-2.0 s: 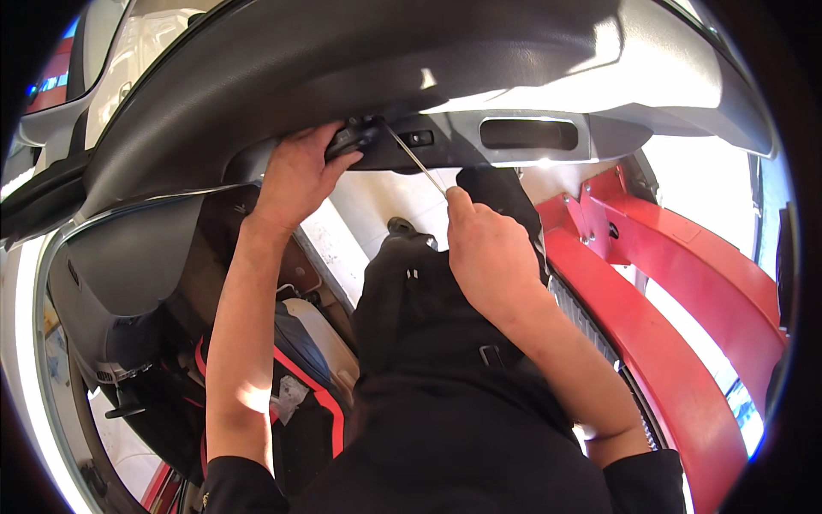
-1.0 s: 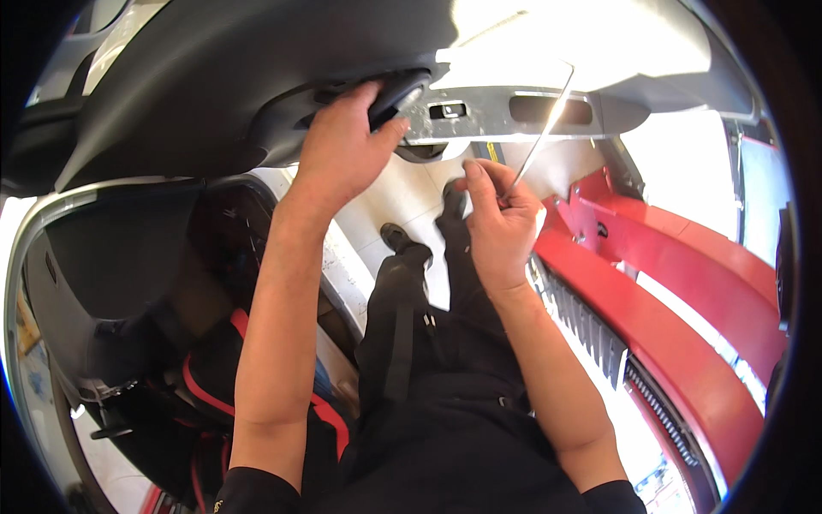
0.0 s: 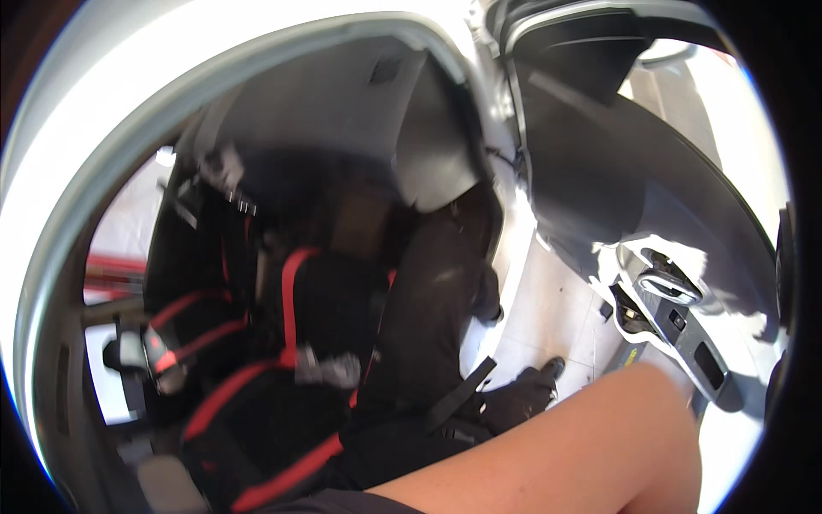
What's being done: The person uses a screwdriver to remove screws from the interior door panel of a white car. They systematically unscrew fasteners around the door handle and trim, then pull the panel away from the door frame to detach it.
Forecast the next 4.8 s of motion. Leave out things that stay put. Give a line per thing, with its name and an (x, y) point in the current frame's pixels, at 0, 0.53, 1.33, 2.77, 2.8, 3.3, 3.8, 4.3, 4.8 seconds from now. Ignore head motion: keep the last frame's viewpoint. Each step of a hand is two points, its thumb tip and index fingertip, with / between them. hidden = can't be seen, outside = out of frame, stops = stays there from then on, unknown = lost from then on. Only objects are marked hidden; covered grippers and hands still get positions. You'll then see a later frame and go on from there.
metal hook pick with red and black grip: hidden (542, 408) (685, 322) (697, 295) (698, 296) (700, 301) (702, 304) (698, 287) (696, 289)
black and chrome interior door handle: (668, 283) (668, 283) (662, 241) (682, 270) (683, 271) (682, 284) (680, 285) (681, 282) (682, 277)
left hand: (608, 490)/(612, 491) (469, 359)/(493, 355) (640, 239)/(641, 220) (662, 268)/(687, 264) (662, 269)/(687, 266) (660, 281)/(681, 265) (656, 280)/(679, 265) (659, 284)/(685, 259) (657, 277)/(686, 261)
right hand: (600, 392)/(597, 386) (514, 414)/(522, 412) (664, 291)/(665, 300) (692, 273)/(681, 274) (692, 273)/(680, 275) (693, 276)/(685, 272) (691, 282)/(691, 278) (693, 268)/(684, 258) (692, 269)/(678, 269)

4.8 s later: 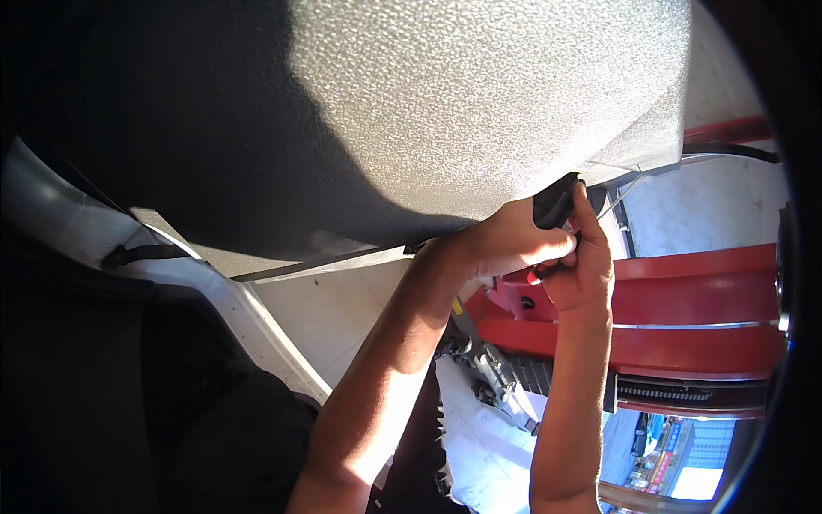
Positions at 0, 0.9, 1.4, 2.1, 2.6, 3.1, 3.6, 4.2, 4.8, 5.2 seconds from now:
metal hook pick with red and black grip: (608, 209) (555, 253) (570, 234) (628, 197) (625, 195) (629, 189) (632, 189) (630, 211) (632, 213) (625, 227)
black and chrome interior door handle: (556, 203) (517, 200) (477, 211) (518, 218) (522, 212) (529, 203) (534, 202) (520, 210) (535, 222) (528, 218)
left hand: (572, 243)/(557, 184) (520, 227)/(506, 166) (496, 255)/(452, 179) (520, 259)/(507, 189) (525, 244)/(513, 191) (514, 219)/(515, 184) (512, 224)/(504, 209) (495, 224)/(485, 217) (508, 248)/(501, 232) (503, 237)/(494, 229)
right hand: (578, 190)/(560, 201) (565, 292)/(567, 271) (586, 270)/(588, 239) (650, 231)/(654, 230) (651, 236)/(655, 220) (660, 212)/(663, 207) (661, 207)/(660, 206) (656, 230)/(659, 224) (658, 228)/(663, 220) (647, 253)/(652, 240)

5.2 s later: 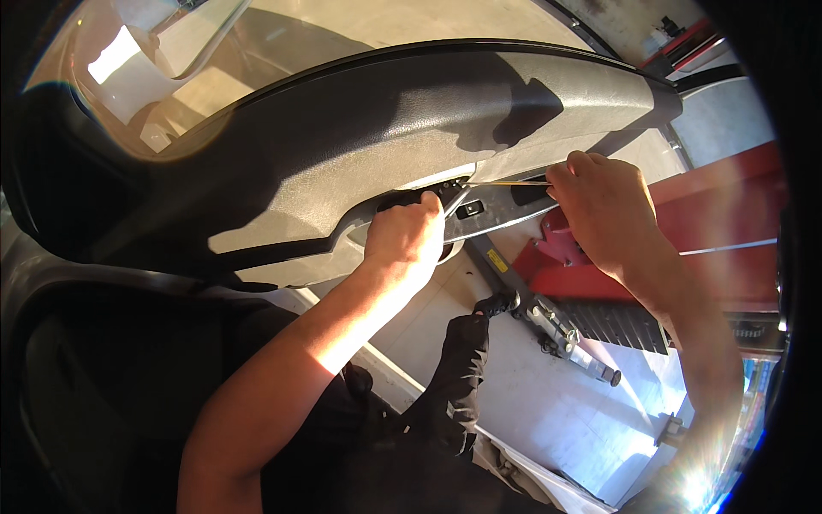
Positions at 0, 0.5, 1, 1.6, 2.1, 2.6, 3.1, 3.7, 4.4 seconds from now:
metal hook pick with red and black grip: (529, 184) (521, 135) (517, 173) (493, 171) (503, 169) (509, 165) (514, 159) (510, 155) (528, 194)
black and chrome interior door handle: (447, 202) (447, 203) (434, 209) (440, 180) (448, 172) (454, 176) (461, 172) (457, 174) (425, 195)
left hand: (426, 223)/(419, 219) (432, 227)/(427, 221) (429, 203)/(444, 202) (443, 182)/(444, 158) (441, 191)/(452, 169) (460, 201)/(465, 172) (461, 194)/(456, 161) (460, 192)/(459, 162) (429, 221)/(418, 180)
right hand: (568, 200)/(566, 186) (585, 143)/(581, 123) (522, 217)/(531, 201) (450, 171)/(466, 179) (475, 155)/(460, 177) (483, 153)/(463, 169) (487, 149)/(465, 150) (491, 148)/(463, 170) (531, 229)/(526, 214)

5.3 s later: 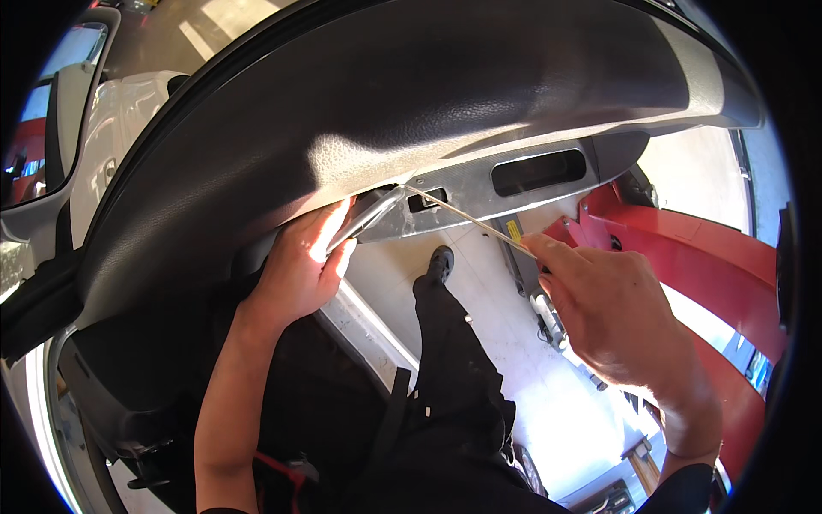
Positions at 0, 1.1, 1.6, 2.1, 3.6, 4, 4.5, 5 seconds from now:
metal hook pick with red and black grip: (495, 233) (446, 210) (448, 218) (478, 207) (463, 217) (474, 214) (486, 201) (463, 214)
black and chrome interior door handle: (366, 215) (360, 218) (363, 220) (395, 192) (395, 195) (400, 199) (410, 199) (395, 198)
left hand: (347, 245)/(344, 197) (340, 259)/(328, 203) (345, 239)/(373, 189) (361, 222)/(400, 184) (373, 222)/(407, 204) (383, 233)/(404, 210) (388, 233)/(398, 200) (381, 238)/(404, 204)
right hand: (549, 287)/(534, 247) (343, 216)/(386, 215) (379, 203)/(403, 203) (422, 178)/(429, 185) (420, 193)/(427, 185) (429, 194)/(428, 186) (445, 187)/(437, 185) (421, 186)/(422, 196)

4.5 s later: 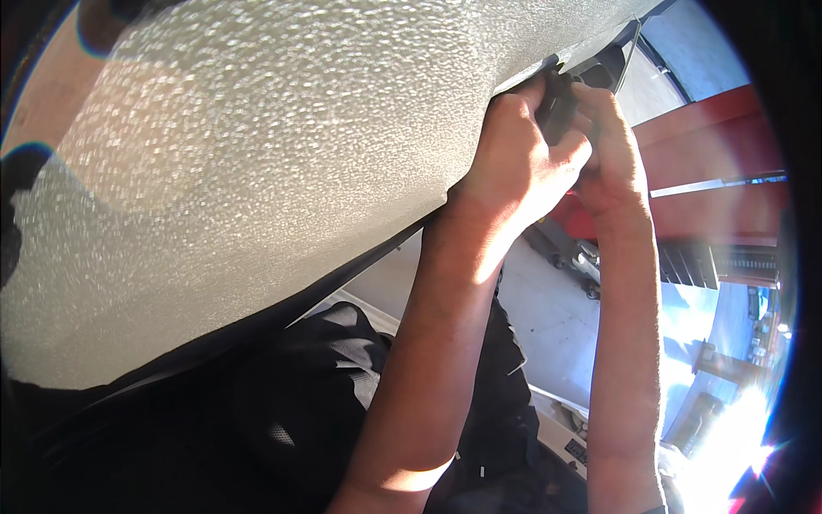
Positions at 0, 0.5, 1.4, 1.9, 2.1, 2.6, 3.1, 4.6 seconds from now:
metal hook pick with red and black grip: (620, 81) (619, 91) (615, 94) (658, 109) (673, 106) (662, 95) (650, 90) (642, 63)
black and chrome interior door handle: (556, 107) (550, 104) (551, 114) (534, 118) (557, 119) (549, 112) (553, 111) (559, 108)
left hand: (567, 134)/(549, 110) (571, 134)/(564, 105) (559, 118)/(558, 85) (554, 119)/(539, 78) (570, 126)/(555, 83) (560, 118)/(539, 75) (560, 119)/(544, 76) (586, 132)/(545, 76)
right hand: (579, 88)/(564, 95) (570, 85)/(565, 101) (570, 79)/(563, 101) (692, 158)/(680, 145) (719, 154)/(710, 128) (711, 126)/(707, 118) (680, 94)/(678, 104) (675, 78)/(686, 82)

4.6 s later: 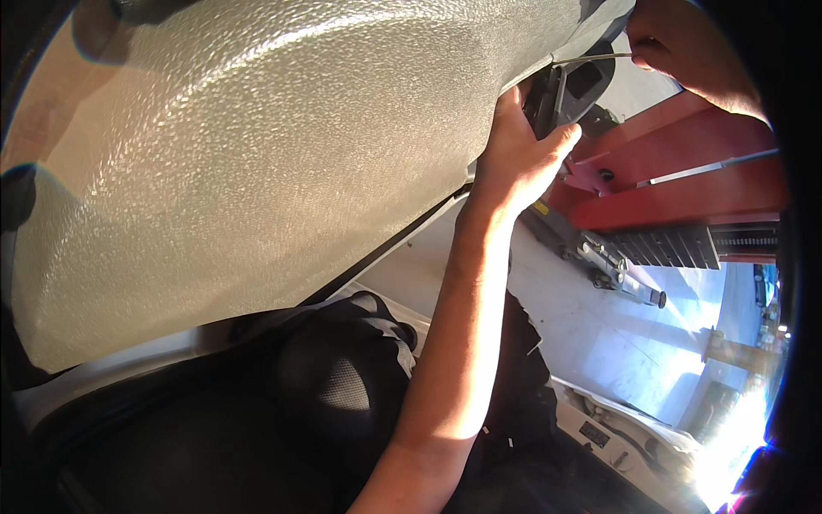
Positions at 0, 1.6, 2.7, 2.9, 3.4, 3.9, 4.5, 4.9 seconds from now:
metal hook pick with red and black grip: (616, 55) (611, 61) (618, 75) (614, 73) (617, 84) (600, 79) (592, 79) (672, 55)
black and chrome interior door handle: (546, 102) (537, 102) (531, 102) (530, 101) (527, 108) (521, 114) (509, 121) (500, 136)
left hand: (570, 120)/(532, 75) (568, 142)/(517, 131) (543, 128)/(511, 126) (543, 128)/(510, 122) (536, 128)/(507, 121) (530, 131)/(506, 137) (502, 141)/(502, 147) (496, 167)/(495, 153)
right hand: (647, 65)/(658, 68) (656, 70)/(662, 62) (665, 89)/(663, 90) (659, 93)/(660, 97) (660, 105)/(651, 104) (653, 101)/(646, 100) (639, 89)/(629, 85) (716, 77)/(705, 63)

